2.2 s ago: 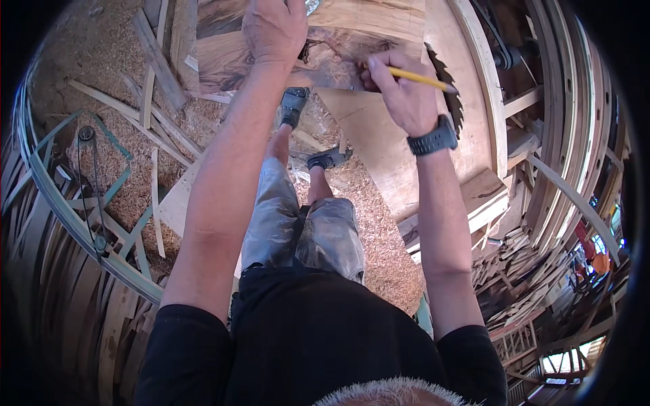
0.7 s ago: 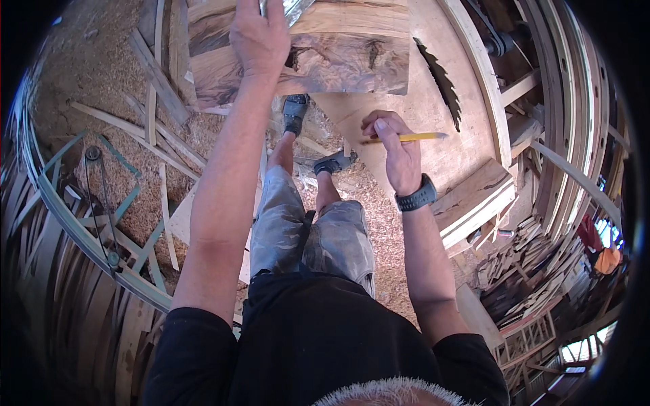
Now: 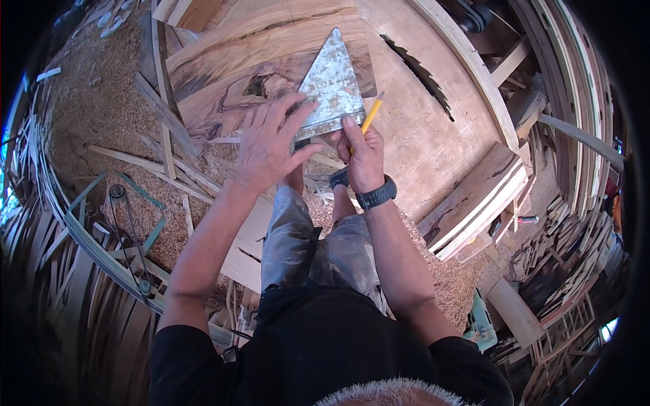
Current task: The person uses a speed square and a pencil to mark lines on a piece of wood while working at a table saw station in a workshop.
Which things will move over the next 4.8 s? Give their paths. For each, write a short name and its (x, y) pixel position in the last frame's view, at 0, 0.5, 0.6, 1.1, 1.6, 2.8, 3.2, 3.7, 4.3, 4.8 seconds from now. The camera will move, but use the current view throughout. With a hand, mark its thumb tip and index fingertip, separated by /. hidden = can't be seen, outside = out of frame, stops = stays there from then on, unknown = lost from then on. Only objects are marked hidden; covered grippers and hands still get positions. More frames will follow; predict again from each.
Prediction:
yellow pencil: (368, 121) (368, 108) (369, 108) (369, 106) (370, 105) (430, 87) (388, 71) (395, 153) (335, 136) (331, 139)
mottled metal speed square: (331, 89) (330, 79) (331, 80) (331, 79) (331, 79) (332, 78) (331, 78) (333, 79) (292, 88) (291, 89)
left hand: (313, 148)/(312, 100) (316, 121)/(327, 70) (316, 120)/(329, 71) (315, 119)/(329, 71) (315, 119)/(329, 71) (312, 116)/(330, 70) (310, 118)/(329, 70) (312, 119)/(330, 71) (288, 131)/(286, 80) (284, 131)/(285, 80)
right hand: (350, 116)/(340, 125) (352, 102)/(342, 110) (353, 103)/(343, 110) (352, 102)/(343, 110) (352, 101)/(342, 109) (437, 73)/(412, 59) (385, 48)/(366, 44) (390, 131)/(379, 126) (319, 108)/(309, 115) (322, 108)/(310, 114)

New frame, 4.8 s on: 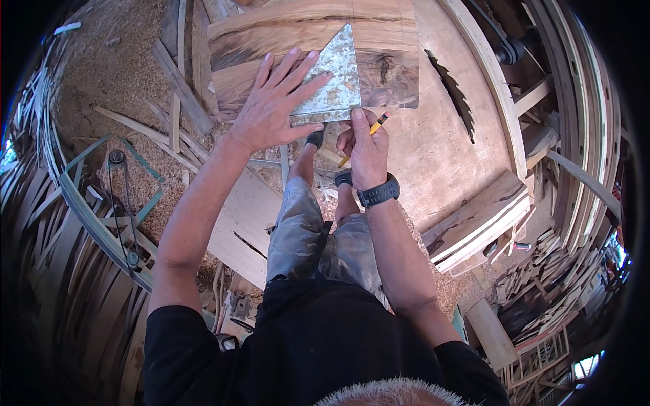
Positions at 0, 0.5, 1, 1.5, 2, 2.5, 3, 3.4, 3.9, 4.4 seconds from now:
yellow pencil: (363, 139) (367, 139) (366, 138) (366, 138) (374, 145) (423, 114) (393, 81) (400, 143) (357, 134) (363, 137)
right hand: (361, 107)/(346, 111) (361, 106)/(348, 109) (357, 107)/(345, 111) (356, 108)/(344, 111) (371, 110)/(352, 118) (455, 100)/(411, 96) (389, 63)/(380, 54) (389, 118)/(381, 113) (355, 103)/(340, 108) (357, 105)/(343, 110)

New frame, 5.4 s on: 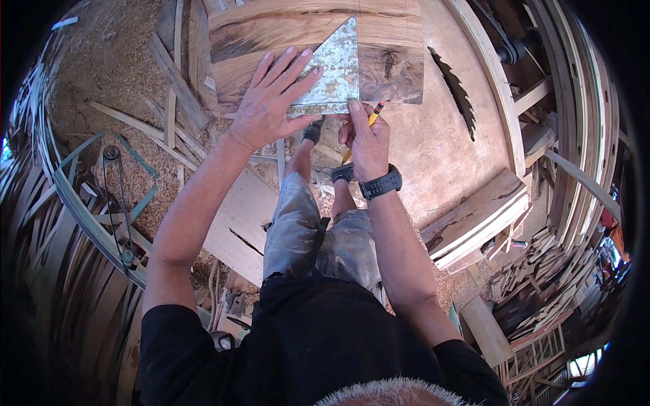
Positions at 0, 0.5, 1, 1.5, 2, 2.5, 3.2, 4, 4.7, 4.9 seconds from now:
yellow pencil: (363, 133) (372, 139) (397, 71) (385, 158) (388, 159) (440, 201) (394, 150) (371, 181) (403, 188) (414, 194)
mottled metal speed square: (333, 75) (333, 76) (333, 75) (333, 76) (364, 109) (443, 161) (451, 164) stops
knotty wood block: (315, 74) (315, 74) (315, 74) (315, 74) (315, 74) (316, 69) (336, 99) (356, 144) (335, 141) (337, 132)
left hand: (313, 114)/(322, 66) (311, 112)/(322, 66) (308, 111)/(322, 64) (310, 112)/(323, 67) (314, 135)/(317, 91) (228, 81)/(237, 75) (246, 123)/(260, 123) (271, 189)/(247, 145) (240, 151)/(269, 141) (239, 147)/(275, 139)
right hand: (356, 99)/(342, 106) (371, 104)/(352, 114) (401, 57)/(387, 49) (372, 138)/(372, 150) (387, 132)/(370, 134) (456, 180)/(444, 179) (402, 112)/(392, 110) (411, 154)/(407, 147) (382, 168)/(404, 146) (392, 178)/(425, 138)

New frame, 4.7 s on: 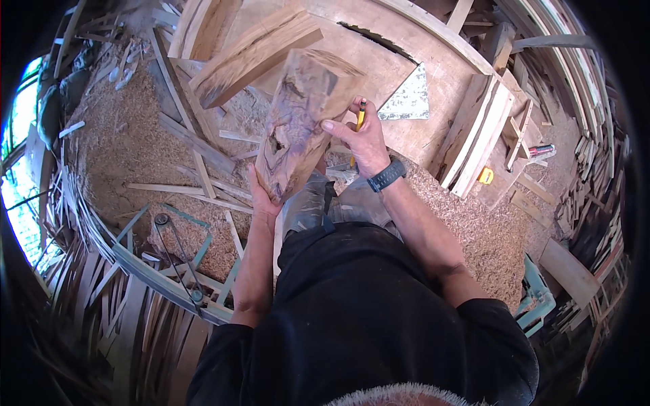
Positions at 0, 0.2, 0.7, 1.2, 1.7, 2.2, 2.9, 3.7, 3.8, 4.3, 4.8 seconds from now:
yellow pencil: (359, 127) (360, 123) (351, 108) (357, 120) (349, 120) (365, 73) (354, 58) (347, 46) stops
knotty wood block: (303, 122) (294, 114) (308, 119) (308, 118) (298, 104) (291, 99) (281, 98) (275, 88) stops
left hand: (248, 162)/(270, 149) (244, 157)/(270, 144) (265, 157)/(294, 152) (245, 156)/(269, 144) (229, 136)/(241, 128) (227, 128)/(236, 119) (221, 123)/(214, 115) (215, 118)/(214, 111) stops
right hand: (326, 118)/(346, 98) (325, 117)/(347, 82) (323, 95)/(317, 77) (337, 97)/(341, 93) (330, 96)/(332, 95) (351, 57)/(349, 49) (338, 54)/(339, 44) (326, 42)/(330, 32) (326, 40)/(330, 31) (326, 38)/(329, 31) (329, 35)/(330, 29)

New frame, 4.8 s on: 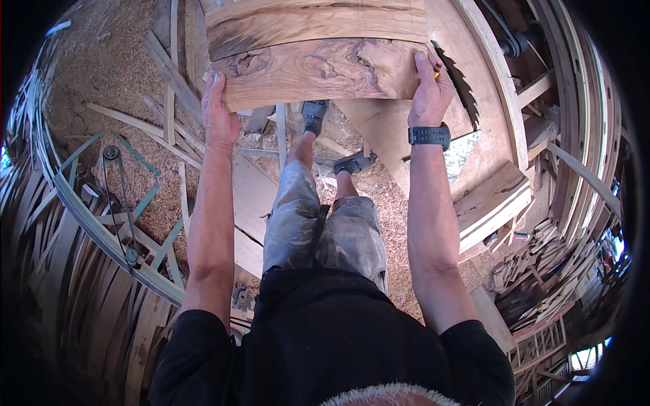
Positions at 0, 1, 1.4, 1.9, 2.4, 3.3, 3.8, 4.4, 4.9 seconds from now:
yellow pencil: (436, 74) (430, 68) (427, 69) (430, 70) (435, 69) (463, 160) (460, 171) (452, 165) (401, 106)
mottled metal speed square: (460, 152) (460, 152) (460, 152) (460, 152) (460, 152) (446, 156) (446, 150) (443, 156) (461, 156)
knotty wood block: (319, 70) (314, 64) (315, 64) (314, 66) (316, 68) (314, 66) (315, 63) (316, 62) (327, 93)
left hand: (218, 73)/(222, 63) (211, 72)/(218, 62) (209, 72)/(219, 62) (209, 74)/(218, 64) (210, 75)/(214, 66) (213, 65)/(216, 59) (215, 63)/(214, 58) (223, 65)/(235, 62) (235, 105)/(250, 103)
right hand: (422, 51)/(422, 41) (420, 50)/(417, 41) (418, 51)/(415, 42) (419, 50)/(419, 41) (423, 51)/(419, 40) (460, 143)/(479, 145) (445, 154)/(468, 159) (445, 143)/(460, 140) (395, 84)/(408, 84)

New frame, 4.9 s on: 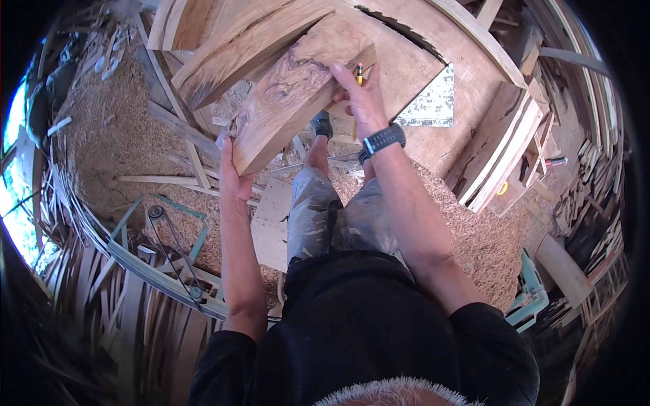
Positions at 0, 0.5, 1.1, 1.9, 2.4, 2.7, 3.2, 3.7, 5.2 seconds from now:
yellow pencil: (360, 78) (350, 98) (337, 126) (224, 5) outside outside outside (496, 156) (340, 76)
knotty wood block: (297, 96) (330, 112) (290, 95) (182, 14) (172, 9) (168, 1) outside (148, 4) hidden
stack of short wooden boards: (495, 147) (495, 147) (495, 147) (495, 147) (495, 147) (495, 147) (495, 147) (492, 137) (294, 96)
left hand: (228, 136)/(244, 130) (283, 188)/(229, 152) (211, 161)/(185, 136) (128, 95)/(136, 81) (136, 55)/(146, 48) (124, 53)/(134, 49) (130, 44)/(139, 41) (106, 77)/(100, 78) (279, 133)/(258, 83)
right hand: (336, 63)/(361, 56) (430, 92)/(386, 68) (371, 70)/(348, 59) outside outside outside outside (474, 146)/(505, 157) (327, 107)/(289, 69)

